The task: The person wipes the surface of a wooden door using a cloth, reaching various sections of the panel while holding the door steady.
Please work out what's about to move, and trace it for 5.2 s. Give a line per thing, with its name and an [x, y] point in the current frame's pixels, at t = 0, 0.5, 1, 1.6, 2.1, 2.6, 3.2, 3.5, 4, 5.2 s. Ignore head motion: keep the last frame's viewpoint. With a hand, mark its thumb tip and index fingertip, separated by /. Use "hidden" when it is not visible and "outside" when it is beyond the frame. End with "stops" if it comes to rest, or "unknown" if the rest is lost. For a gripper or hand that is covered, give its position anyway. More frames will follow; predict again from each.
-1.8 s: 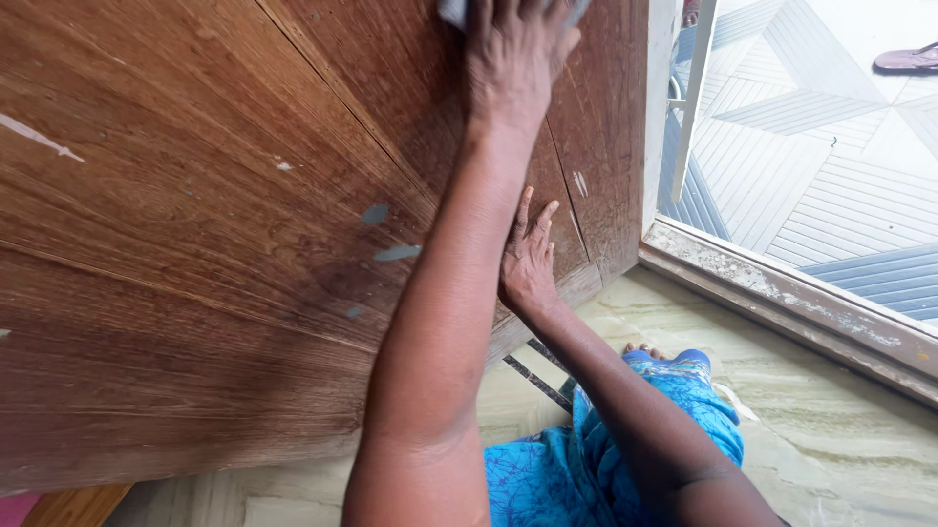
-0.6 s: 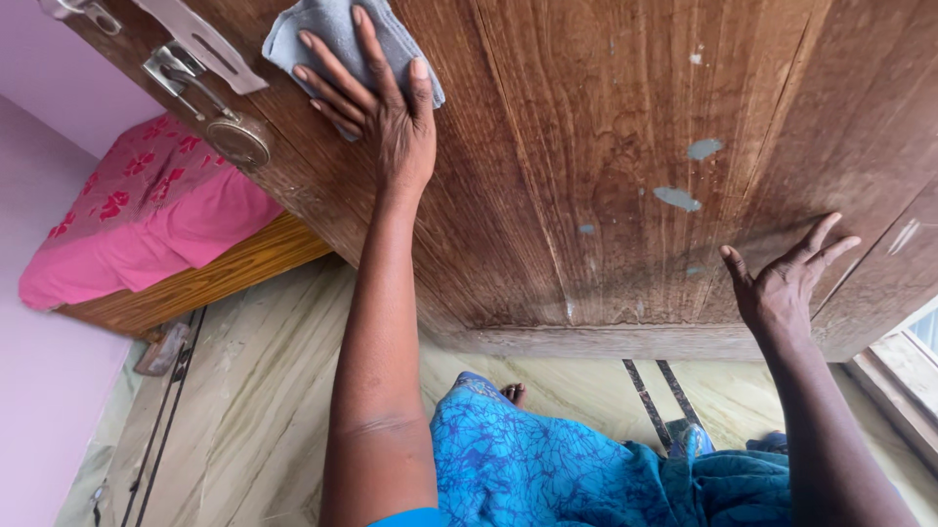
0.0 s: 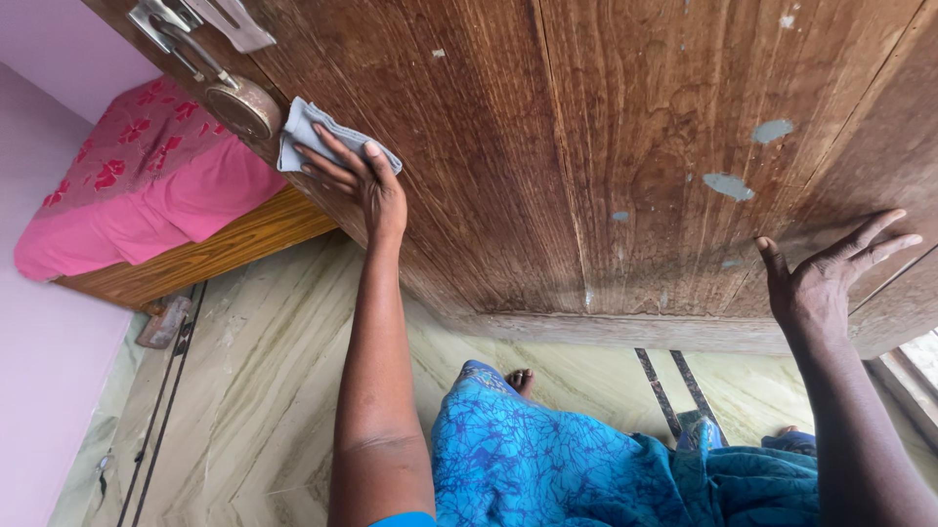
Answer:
grey folded cloth: [330, 143] [401, 244] [571, 247] [664, 226] outside [714, 231] outside outside [645, 230] [525, 65]
left hand: [368, 147]/[315, 131] [395, 231]/[377, 237] [591, 284]/[570, 242] [587, 288]/[566, 241] [557, 254]/[504, 221] [555, 256]/[504, 225] [559, 254]/[503, 223] [564, 254]/[507, 222] [551, 255]/[503, 224] [470, 255]/[443, 229]
right hand: [762, 257]/[896, 233] [763, 258]/[892, 233] [733, 251]/[788, 222] [650, 262]/[650, 224] outside [686, 264]/[693, 227] outside [838, 229]/[910, 223] [639, 270]/[624, 235] [499, 144]/[491, 89]

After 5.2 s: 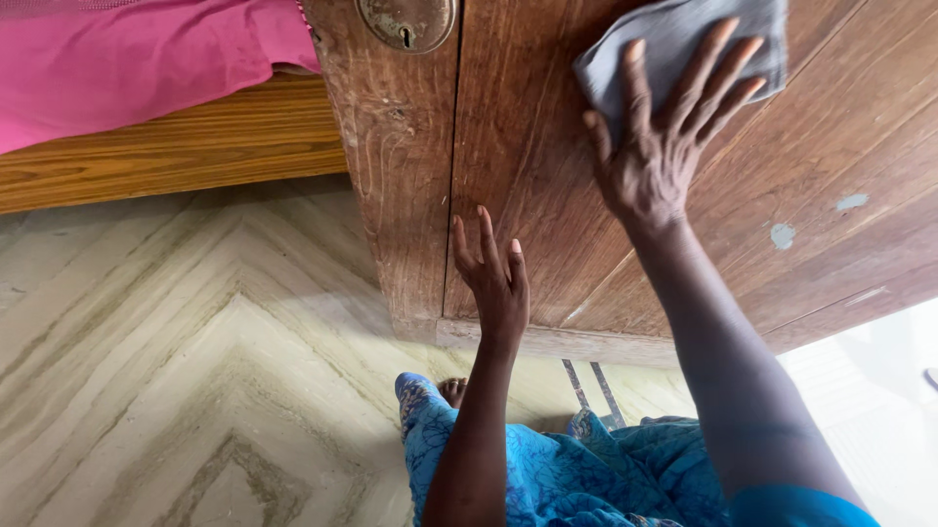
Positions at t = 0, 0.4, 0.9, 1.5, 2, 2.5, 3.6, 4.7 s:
grey folded cloth: [682, 59] [544, 246] [408, 135] [506, 234] [824, 11] outside [536, 200] [461, 294]
left hand: [517, 244]/[482, 210] [499, 245]/[467, 214] [434, 262]/[398, 236] [494, 241]/[464, 204] [559, 254]/[506, 206] [566, 255]/[505, 206] [516, 244]/[468, 211] [466, 250]/[440, 206]
right hand: [591, 131]/[636, 71] [522, 284]/[512, 254] [402, 205]/[372, 161] [527, 268]/[498, 250] [737, 74]/outside outside [532, 246]/[521, 215] [517, 299]/[490, 283]

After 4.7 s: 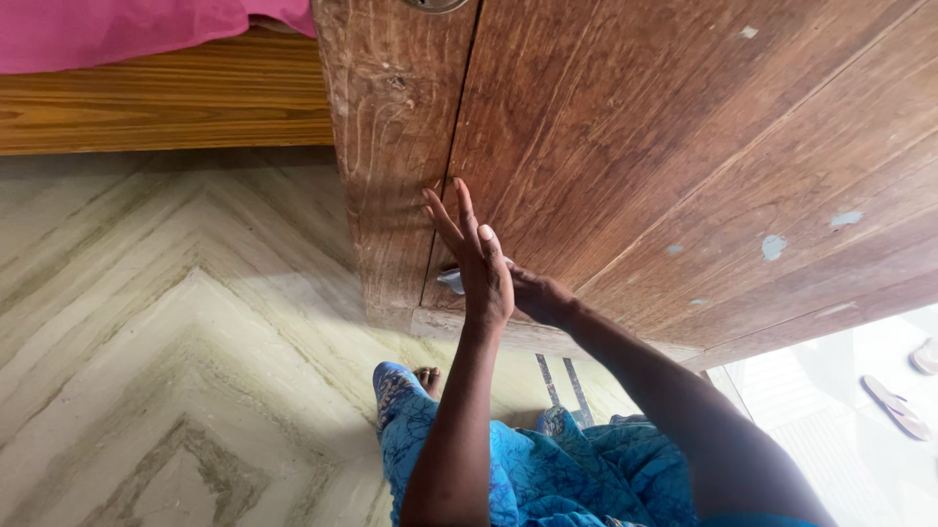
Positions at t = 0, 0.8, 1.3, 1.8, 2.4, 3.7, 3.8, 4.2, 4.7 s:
grey folded cloth: [454, 278] [922, 196] [717, 297] [604, 247] [775, 301] [842, 28] outside [622, 251] [669, 51]
left hand: [482, 228]/[453, 182] [543, 226]/[470, 184] [537, 222]/[462, 197] [551, 227]/[486, 200] [553, 230]/[498, 208] unknown
right hand: [511, 287]/[485, 269] [862, 207]/[923, 206] [703, 286]/[717, 297] [596, 285]/[604, 248] [764, 293]/[760, 298] [690, 274]/[747, 251] [688, 275]/[746, 251] [685, 278]/[746, 250] [674, 275]/[741, 250]

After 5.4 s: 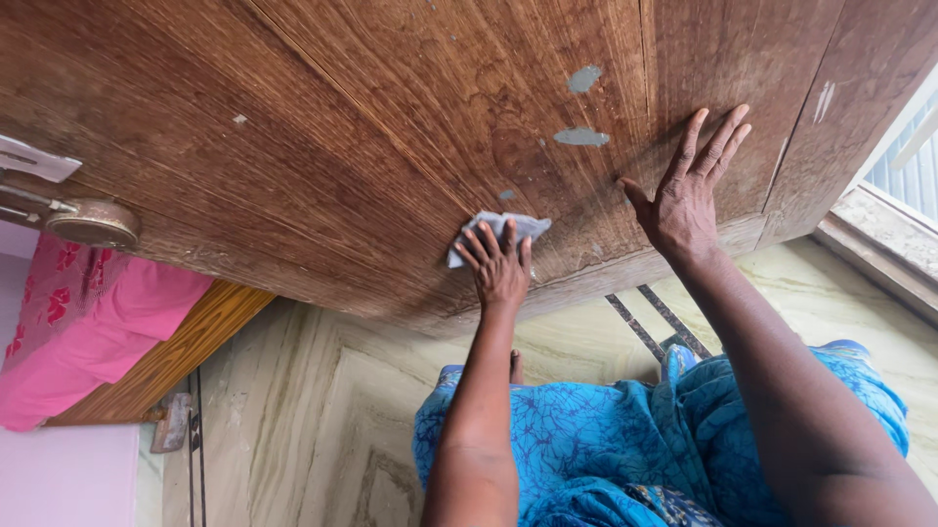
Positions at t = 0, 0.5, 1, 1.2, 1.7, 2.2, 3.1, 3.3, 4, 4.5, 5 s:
grey folded cloth: [495, 237] [374, 192] [260, 145] [365, 196] [396, 255] [293, 276] [540, 207] [562, 188] [765, 113] [688, 115] [743, 105]
left hand: [528, 244]/[508, 217] [419, 193]/[371, 168] [317, 143]/[240, 123] [410, 192]/[354, 177] [404, 246]/[365, 260] [279, 272]/[278, 288] [502, 249]/[521, 218] [494, 254]/[481, 229] [450, 246]/[396, 248] stops
right hand: [619, 188]/[707, 117] [620, 188]/[719, 112] [618, 195]/[724, 115] [617, 194]/[722, 115] [618, 195]/[720, 116] [626, 195]/[716, 126] [535, 247]/[518, 213] [575, 207]/[574, 167] [693, 143]/[783, 109] [640, 165]/[707, 112] [661, 163]/[721, 119]

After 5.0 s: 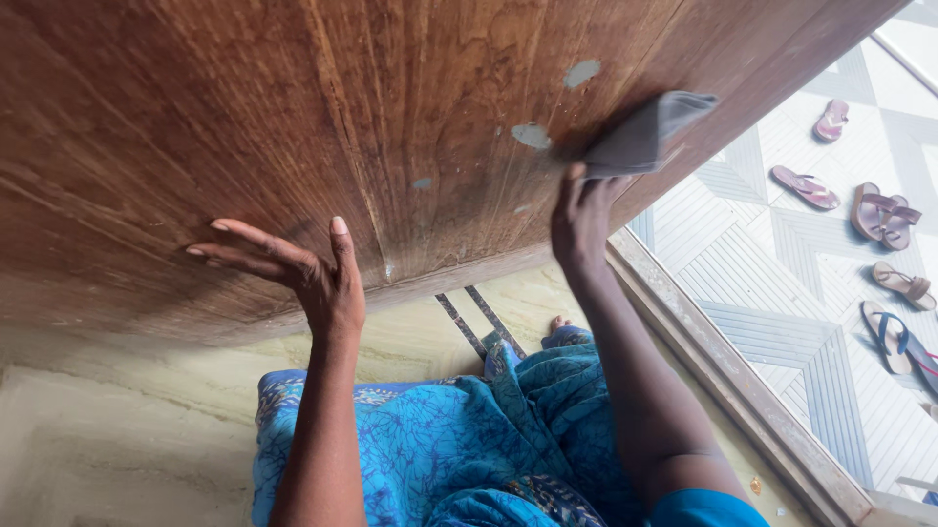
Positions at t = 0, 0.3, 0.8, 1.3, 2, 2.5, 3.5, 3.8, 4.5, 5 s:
grey folded cloth: [645, 135] [461, 194] [757, 93] outside outside outside hidden hidden [565, 222] outside
left hand: [340, 220]/[220, 230] [342, 229]/[229, 226] [354, 231]/[239, 223] [341, 238]/[262, 212] [156, 298]/[154, 254] [151, 326]/[148, 302] [236, 254]/[151, 249] [242, 252]/[137, 262] [237, 250]/[131, 262] [215, 272]/[143, 253]
right hand: [577, 171]/[612, 142] [424, 253]/[436, 192] [754, 84]/[802, 81] [436, 1]/outside outside [104, 302]/outside unknown

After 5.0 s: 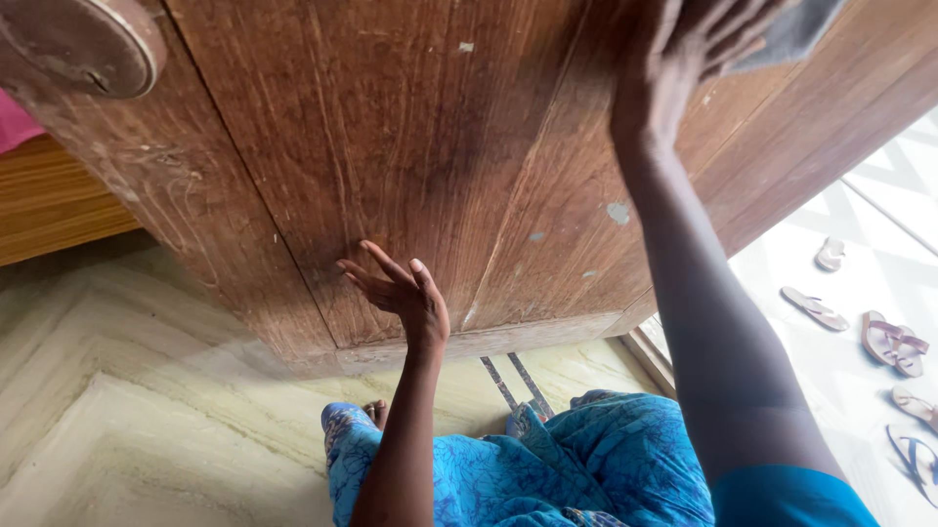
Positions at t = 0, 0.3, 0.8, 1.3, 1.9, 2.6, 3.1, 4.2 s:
grey folded cloth: [777, 29] [413, 220] [492, 137] [299, 227] [470, 182] [673, 276] [474, 251] [512, 257]
left hand: [416, 261]/[361, 247] [357, 279]/[317, 258] [357, 275]/[320, 252] [305, 302]/[271, 278] [391, 268]/[346, 236] [457, 275]/[355, 247] [452, 285]/[361, 245] [439, 288]/[352, 256]
right hand: [669, 10]/outside [411, 277]/[378, 253] [470, 217]/[451, 175] [317, 290]/[274, 254] [450, 241]/[431, 208] [694, 261]/[690, 256] [478, 294]/[468, 260] [501, 307]/[501, 272]

